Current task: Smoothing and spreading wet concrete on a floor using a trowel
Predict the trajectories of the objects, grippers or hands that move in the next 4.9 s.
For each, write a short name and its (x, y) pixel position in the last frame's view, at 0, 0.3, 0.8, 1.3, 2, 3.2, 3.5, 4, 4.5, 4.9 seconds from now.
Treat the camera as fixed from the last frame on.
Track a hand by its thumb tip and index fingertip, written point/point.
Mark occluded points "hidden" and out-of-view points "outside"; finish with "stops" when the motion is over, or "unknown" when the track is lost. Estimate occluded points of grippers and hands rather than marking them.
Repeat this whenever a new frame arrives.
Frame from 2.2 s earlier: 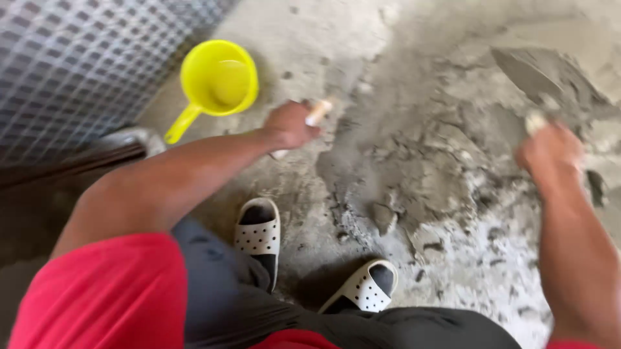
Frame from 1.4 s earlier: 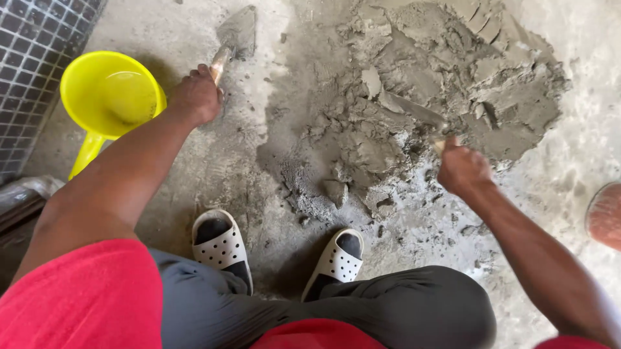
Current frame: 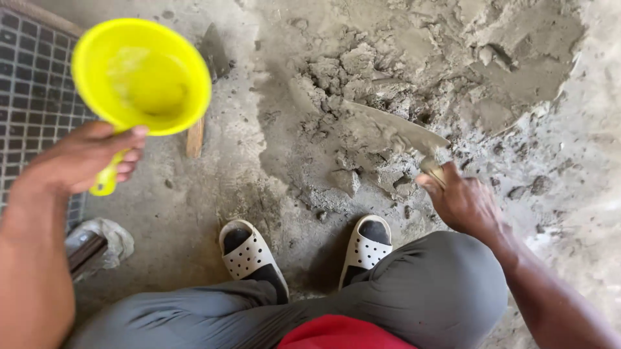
yellow plastic water dipper: (141, 80) (349, 105) (398, 84) (377, 73) (430, 105) (317, 97) (334, 107) (340, 97) (333, 106) (348, 91)
large cement-coated trowel: (412, 143) (411, 135) (423, 143) (456, 188) (453, 235) (417, 156) (405, 132) (437, 131) (403, 129) (429, 130)
left hand: (138, 134)/(136, 148) (286, 128)/(267, 145) (348, 121)/(329, 117) (336, 108)/(320, 107) (349, 138)/(338, 137) (277, 143)/(256, 143) (288, 143)/(268, 143) (285, 141)/(263, 144) (285, 145)/(266, 150) (299, 136)/(282, 136)
right hand: (423, 177)/(443, 177) (424, 160)/(434, 172) (432, 171)/(442, 186) (456, 213)/(443, 234) (424, 226)/(425, 235) (426, 204)/(430, 196) (418, 148)/(431, 140) (463, 158)/(459, 149) (418, 153)/(415, 149) (433, 177)/(446, 161)

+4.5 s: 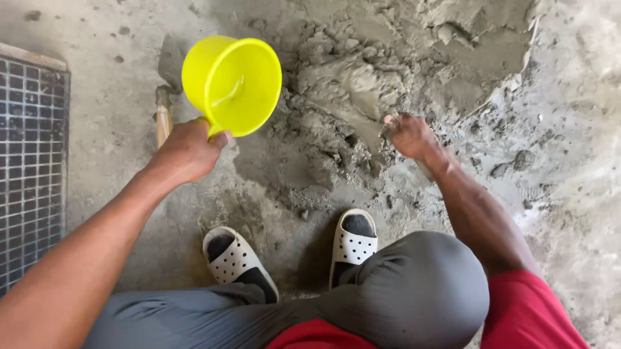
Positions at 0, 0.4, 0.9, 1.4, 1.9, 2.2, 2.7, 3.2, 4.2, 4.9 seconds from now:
yellow plastic water dipper: (232, 86) (228, 64) (333, 61) (255, 55) (211, 59) (208, 60) (213, 61) (197, 66) stops
large cement-coated trowel: (376, 107) (390, 102) (430, 131) (353, 142) (370, 114) (357, 115) (370, 81) (445, 96) (374, 102) (354, 37)
left hand: (228, 138)/(214, 146) (235, 126)/(224, 129) (294, 101)/(287, 100) (244, 121)/(228, 115) (204, 107)/(194, 103) (201, 107)/(193, 101) (205, 112)/(199, 109) (193, 123)/(191, 115) (194, 112)/(191, 110) (193, 114)/(190, 108)
right hand: (395, 130)/(393, 125) (400, 152)/(413, 133) (429, 181)/(438, 181) (352, 162)/(354, 162) (386, 149)/(402, 143) (367, 135)/(381, 135) (384, 98)/(402, 119) (466, 137)/(464, 134) (377, 134)/(384, 134) (377, 64)/(387, 70)

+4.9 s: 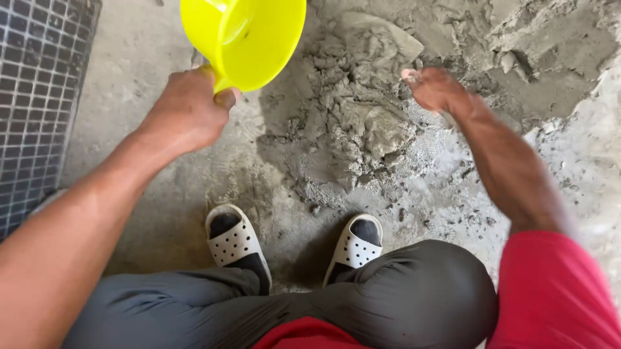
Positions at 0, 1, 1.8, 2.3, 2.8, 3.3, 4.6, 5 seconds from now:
yellow plastic water dipper: (243, 39) outside outside outside outside outside outside outside
large cement-coated trowel: (396, 47) (319, 174) (276, 159) (298, 116) (207, 138) (325, 110) (387, 151) (395, 161)
left hand: (225, 92)/(219, 82) (212, 40)/(213, 50) (188, 25)/(192, 41) (171, 10)/(172, 30) outside/(140, 8) outside/(139, 10) outside/(179, 11) outside/(177, 16)
right hand: (412, 82)/(419, 90) (316, 231)/(334, 210) (280, 168)/(275, 190) (328, 145)/(296, 162) (216, 158)/(218, 177) (343, 138)/(322, 142) (366, 205)/(366, 209) (395, 217)/(412, 197)

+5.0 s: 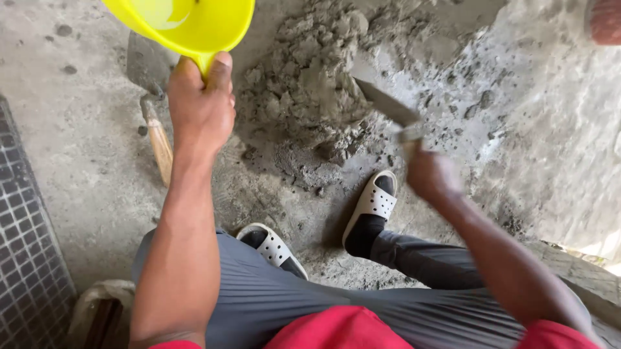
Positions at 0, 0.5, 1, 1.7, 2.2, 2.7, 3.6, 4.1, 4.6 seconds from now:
yellow plastic water dipper: (184, 21) (161, 26) (175, 25) (212, 16) (224, 9) (232, 2) (549, 183) outside outside
large cement-coated trowel: (398, 114) (344, 51) (359, 94) (349, 115) (379, 126) (360, 152) (376, 11) stops
left hand: (226, 60)/(224, 76) (206, 69)/(211, 87) (217, 66)/(218, 79) (246, 71)/(240, 87) (256, 65)/(251, 78) (260, 62)/(259, 81) (540, 224)/(540, 242) outside outside
right hand: (415, 157)/(419, 136) (373, 87)/(373, 74) (388, 133)/(399, 116) (350, 161)/(358, 153) (386, 185)/(392, 167) (337, 170)/(339, 167) outside/(601, 228) outside outside

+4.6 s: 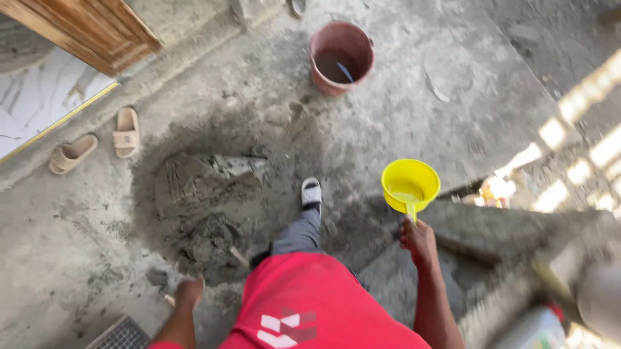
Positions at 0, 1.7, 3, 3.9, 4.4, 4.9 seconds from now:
yellow plastic water dipper: (410, 187) (328, 64) (264, 155) (245, 219) (252, 219) (241, 212)
left hand: (205, 277)/(203, 297) (408, 311)/(415, 324) (303, 291)/(310, 290) (202, 294)/(210, 296) (201, 281)/(202, 291) (256, 246)/(261, 250)
right hand: (409, 223)/(406, 229) (338, 66)/(339, 73) (281, 148)/(293, 152) (265, 221)/(276, 236) (270, 223)/(276, 224) (264, 221)/(266, 222)

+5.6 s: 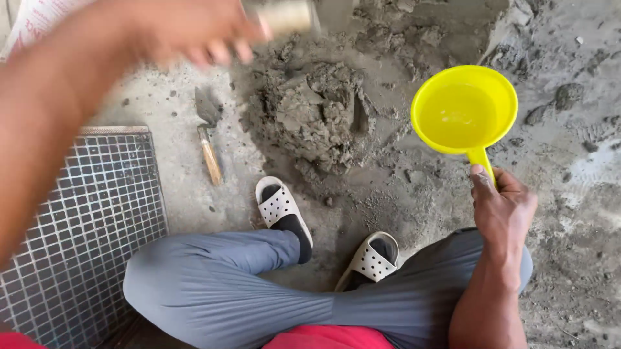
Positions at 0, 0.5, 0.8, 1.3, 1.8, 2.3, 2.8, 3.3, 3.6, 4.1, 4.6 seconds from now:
yellow plastic water dipper: (464, 111) (460, 111) (406, 135) (360, 129) (313, 124) (320, 110) (217, 123) (160, 195) (166, 201) stops
small trowel with tan wooden handle: (204, 135) (204, 135) (204, 135) (204, 135) (199, 131) (184, 88) (57, 143) (109, 131) (207, 122) (389, 144) (350, 146)
right hand: (479, 168)/(476, 173) (467, 171)/(468, 181) (425, 184)/(426, 192) (419, 178)/(423, 176) (378, 160)/(395, 163) (366, 141)/(376, 138) (249, 175)/(249, 162) (257, 153)/(258, 151) (275, 132)/(263, 150) (385, 158)/(390, 172) (354, 160)/(359, 173)

